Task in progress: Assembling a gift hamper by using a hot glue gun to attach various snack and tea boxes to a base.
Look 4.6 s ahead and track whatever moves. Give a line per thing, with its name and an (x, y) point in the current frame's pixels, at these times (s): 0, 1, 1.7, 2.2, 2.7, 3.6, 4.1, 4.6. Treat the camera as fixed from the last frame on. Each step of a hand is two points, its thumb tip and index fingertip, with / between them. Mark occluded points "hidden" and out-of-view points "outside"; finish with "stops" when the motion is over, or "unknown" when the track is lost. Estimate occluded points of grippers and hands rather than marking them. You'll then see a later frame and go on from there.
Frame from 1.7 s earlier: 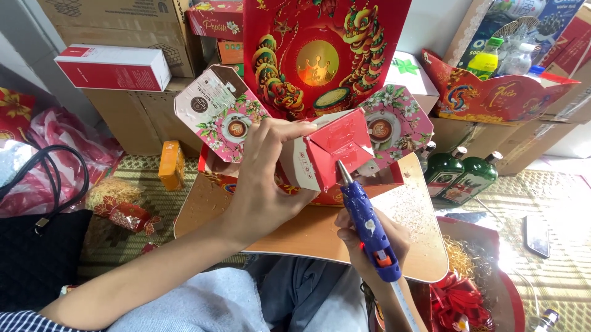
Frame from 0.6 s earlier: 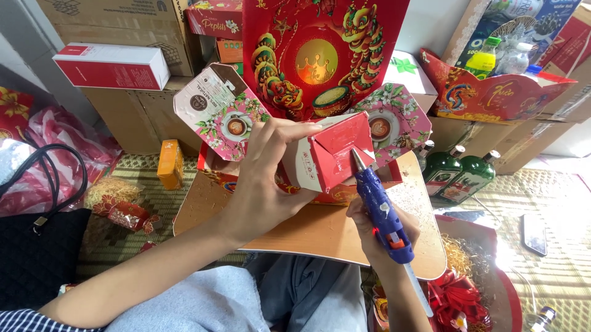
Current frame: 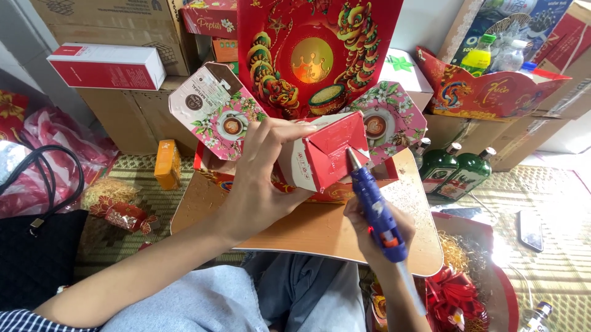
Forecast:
red floral Lotus tea box: (323, 154) (307, 75) (311, 70) (301, 109) (304, 115) stops
blue hot glue gun: (378, 214) (405, 229) (386, 222) stops
left hand: (321, 186)/(313, 128) (320, 136)/(321, 144) (254, 101)/(285, 62) (270, 155)/(263, 108) (279, 161)/(276, 123) (281, 167)/(280, 130) (286, 90)/(303, 52) (302, 81)/(299, 87)
right hand: (346, 214)/(352, 210) (423, 234)/(430, 222) (338, 43)/(330, 2) (319, 98)/(314, 63) (323, 111)/(317, 78) (323, 109)/(318, 76) (326, 113)/(320, 79) (323, 111)/(314, 78)

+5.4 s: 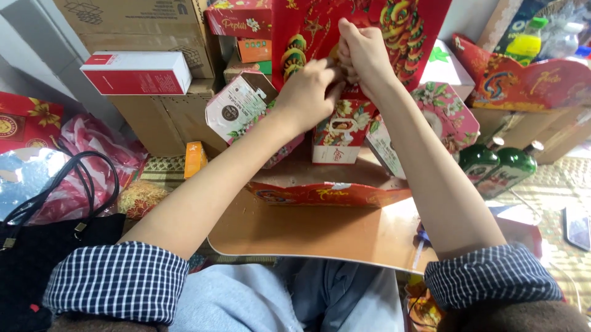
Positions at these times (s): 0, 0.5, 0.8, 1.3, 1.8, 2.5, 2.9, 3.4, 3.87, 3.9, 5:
left hand: (335, 87)/(334, 84) (336, 27)/(345, 51) (333, 30)/(341, 54) (335, 30)/(346, 51) (336, 31)/(342, 56) (339, 37)/(343, 60) (339, 38)/(342, 64) (335, 23)/(342, 43) (343, 112)/(340, 61) (339, 120)/(339, 64) (319, 121)/(334, 79)
right hand: (344, 21)/(350, 55) (342, 28)/(342, 56) (343, 22)/(337, 53) (345, 24)/(342, 51) (347, 24)/(339, 53) (351, 25)/(349, 53) (350, 27)/(344, 52) outside/(390, 24) (366, 86)/(370, 64) (364, 97)/(369, 68) (365, 109)/(370, 82)

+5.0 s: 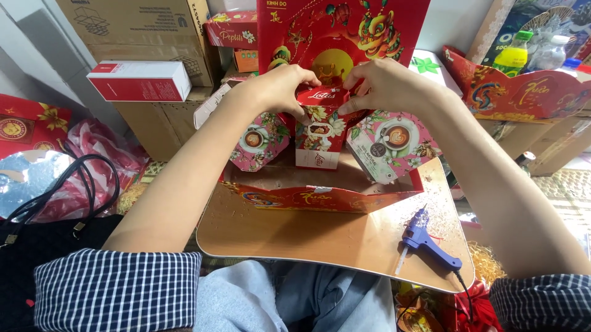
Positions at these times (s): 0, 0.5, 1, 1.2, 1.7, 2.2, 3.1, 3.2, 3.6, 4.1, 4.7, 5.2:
left hand: (302, 126)/(317, 87) (305, 127)/(317, 88) (319, 116)/(317, 88) stops
right hand: (344, 115)/(351, 89) (344, 116)/(349, 89) (344, 117)/(348, 89) (346, 118)/(346, 86) (341, 116)/(345, 93) (338, 116)/(349, 97) (341, 119)/(352, 99) (343, 118)/(347, 94) (341, 120)/(352, 103) stops

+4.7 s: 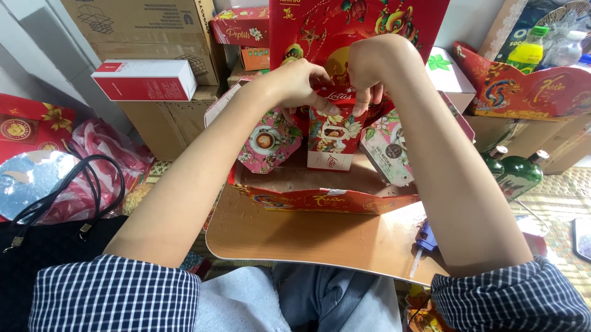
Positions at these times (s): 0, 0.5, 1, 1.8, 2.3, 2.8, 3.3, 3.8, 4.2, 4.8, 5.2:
red floral Lotus tea box: (334, 130) (335, 130) (336, 130) (335, 127) (337, 129) (338, 129) (357, 152) stops
left hand: (335, 117)/(328, 86) (334, 116)/(328, 86) (336, 116)/(329, 85) (337, 116)/(331, 90) (338, 120)/(333, 89) (343, 121)/(335, 69) (350, 93)/(345, 97) (395, 176)/(412, 160) (389, 186)/(413, 167) (411, 204)/(435, 190) (422, 214)/(443, 201)
right hand: (358, 118)/(369, 100) (359, 119)/(366, 98) (361, 118)/(366, 98) (361, 117)/(366, 97) (362, 117)/(381, 105) (369, 127)/(360, 62) (568, 150)/(586, 159) (542, 297)/(542, 291) (556, 321)/(557, 317) outside outside

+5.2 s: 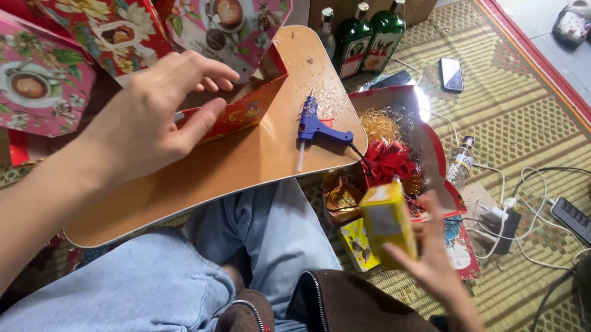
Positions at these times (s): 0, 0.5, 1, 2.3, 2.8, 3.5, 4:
yellow Sapio snack box: (389, 223) outside outside (139, 70) (142, 73) (149, 82) (131, 82)
left hand: (218, 107)/(230, 81) (108, 12)/outside outside (106, 114)/(81, 66) (114, 116)/(101, 108) (125, 119)/(116, 112) (88, 127)/(68, 93)
right hand: (388, 247)/(430, 190) (275, 56)/outside outside (164, 98)/(147, 31) (172, 102)/(159, 54) (172, 113)/(170, 83) (199, 97)/(192, 73)

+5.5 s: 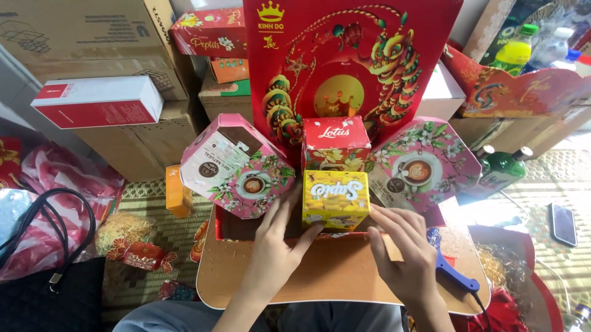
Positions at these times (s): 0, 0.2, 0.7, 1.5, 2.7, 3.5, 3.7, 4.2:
blue hot glue gun: (447, 267) (447, 267) (434, 259) (439, 271) outside (354, 328) (354, 328) (369, 301)
yellow Sapio snack box: (335, 198) (348, 233) (251, 221) (283, 274) (270, 261) (275, 265) (275, 265) (259, 264)
left hand: (320, 229)/(300, 188) (319, 259)/(298, 218) (219, 240)/(254, 206) (282, 301)/(235, 271) (271, 294)/(234, 257) (273, 303)/(242, 261) (272, 304)/(242, 262) (269, 292)/(234, 265)
right hand: (369, 234)/(370, 212) (388, 266)/(394, 245) (434, 276)/(449, 252) (450, 291)/(449, 264) outside/(333, 321) outside/(317, 308) outside/(317, 310) (336, 312)/(334, 295)

